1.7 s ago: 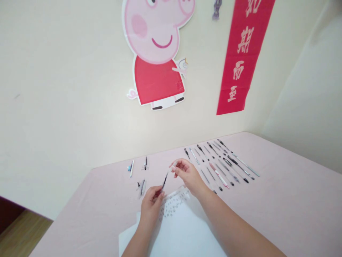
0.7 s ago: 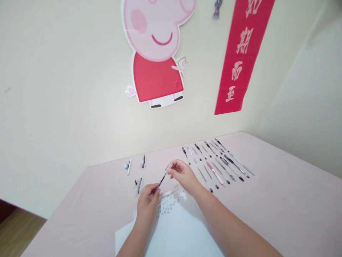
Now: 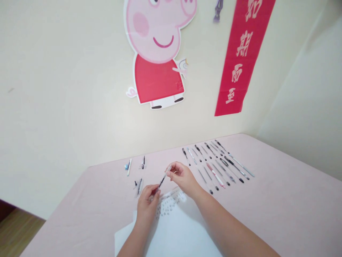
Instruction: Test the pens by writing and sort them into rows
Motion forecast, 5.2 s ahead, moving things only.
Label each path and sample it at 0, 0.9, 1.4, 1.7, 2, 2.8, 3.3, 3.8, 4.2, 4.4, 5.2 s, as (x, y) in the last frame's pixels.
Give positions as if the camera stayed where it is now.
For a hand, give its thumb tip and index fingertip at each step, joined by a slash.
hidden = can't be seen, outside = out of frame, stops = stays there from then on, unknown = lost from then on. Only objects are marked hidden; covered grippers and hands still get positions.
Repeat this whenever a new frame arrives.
gray translucent pen: (169, 169) (161, 180) (161, 182) (161, 182) (163, 181) (163, 184) stops
right hand: (166, 173)/(168, 172) (162, 179)/(164, 177) (162, 180)/(164, 178) (162, 181)/(165, 178) (165, 182)/(164, 174) (174, 177)/(172, 178) (175, 177)/(174, 178) (173, 172)/(178, 180) (173, 176)/(177, 181) (175, 178)/(175, 178) (176, 178)/(174, 176)

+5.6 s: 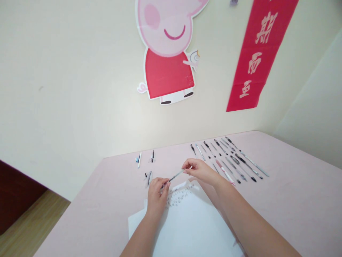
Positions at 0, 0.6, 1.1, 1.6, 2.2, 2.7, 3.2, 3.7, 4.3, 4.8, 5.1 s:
right hand: (184, 171)/(183, 170) (181, 168)/(187, 175) (182, 170)/(186, 175) (182, 172)/(185, 174) (184, 171)/(185, 173) (182, 172)/(185, 175) (180, 170)/(187, 177) (179, 169)/(186, 177) (178, 168)/(172, 169) (176, 168)/(173, 171) (178, 167)/(173, 166)

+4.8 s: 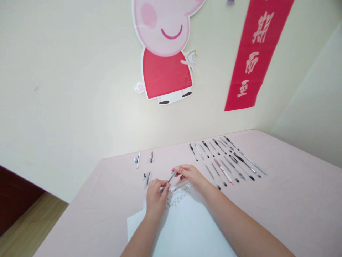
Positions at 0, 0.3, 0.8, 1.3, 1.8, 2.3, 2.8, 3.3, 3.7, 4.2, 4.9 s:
gray translucent pen: (170, 179) (170, 178) (171, 178) (178, 172) (179, 170) (178, 177) (177, 177) (176, 177) (180, 174) (191, 167) (190, 180)
left hand: (168, 184)/(168, 185) (169, 184)/(169, 185) (168, 184)/(168, 185) (175, 190)/(173, 176) (180, 196)/(183, 184) (181, 197)/(183, 186) (181, 197)/(184, 189) (180, 196)/(182, 192) (182, 199)/(182, 182) (167, 191)/(172, 183) (170, 195)/(178, 193)
right hand: (175, 168)/(171, 171) (176, 167)/(171, 166) (176, 167)/(172, 168) (182, 160)/(179, 164) (182, 164)/(177, 156) (180, 173)/(172, 166) (180, 174)/(171, 167) (180, 174)/(170, 169) (182, 172)/(176, 166) (183, 169)/(180, 175) (184, 195)/(184, 195)

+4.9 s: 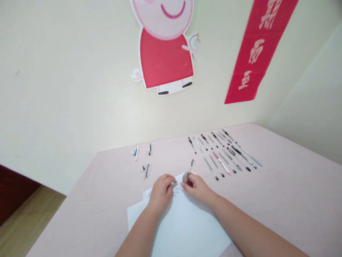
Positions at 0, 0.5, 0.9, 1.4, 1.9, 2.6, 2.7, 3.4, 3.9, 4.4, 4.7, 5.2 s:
gray translucent pen: (189, 172) (191, 180) (191, 180) (192, 180) (192, 180) (192, 180) (192, 179) (193, 179) (192, 180) (193, 179) stops
left hand: (169, 186)/(177, 184) (169, 188)/(179, 188) (169, 188)/(179, 188) (170, 189)/(182, 190) stops

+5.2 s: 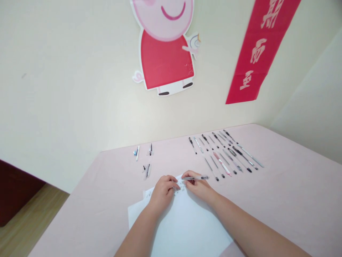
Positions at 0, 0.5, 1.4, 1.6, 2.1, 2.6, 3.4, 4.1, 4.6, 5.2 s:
gray translucent pen: (196, 178) (194, 178) (189, 187) (188, 187) (188, 187) (183, 179) (180, 168) (201, 164) (199, 160) (200, 161)
left hand: (171, 189)/(181, 190) (174, 187)/(182, 181) (193, 204)/(192, 190) (192, 204)/(192, 193) (191, 206)/(191, 193) (188, 198)/(187, 185) (184, 193)/(184, 176) (182, 190)/(183, 175) (173, 185)/(177, 174) (170, 186)/(173, 177)
right hand: (187, 182)/(182, 181) (184, 176)/(180, 172) (183, 181)/(176, 179) (183, 183)/(177, 179) (184, 182)/(176, 179) (186, 177)/(180, 168) (188, 180)/(186, 178) (208, 174)/(205, 173) (202, 171)/(200, 168) (198, 175)/(191, 175)

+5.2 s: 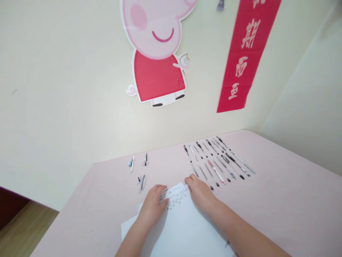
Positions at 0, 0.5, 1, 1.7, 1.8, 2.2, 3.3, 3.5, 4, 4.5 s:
black and clear pen parts: (142, 182) (142, 182) (142, 182) (139, 180) (140, 179) (147, 179) (149, 183) stops
left hand: (165, 199)/(168, 189) (164, 196)/(168, 190) (164, 194)/(169, 191) (149, 186)/(144, 177) (149, 185)/(145, 177) (147, 185)/(151, 179) (151, 184)/(152, 180) (148, 180)/(148, 177) (145, 180)/(144, 175) (150, 184)/(151, 178)
right hand: (193, 186)/(186, 185) (195, 187)/(187, 186) (194, 187)/(187, 186) (189, 185)/(183, 181) (189, 185)/(183, 182) (188, 186)/(182, 182) (185, 187)/(178, 184) (183, 187)/(176, 184) (172, 192)/(167, 190) (174, 193)/(167, 193)

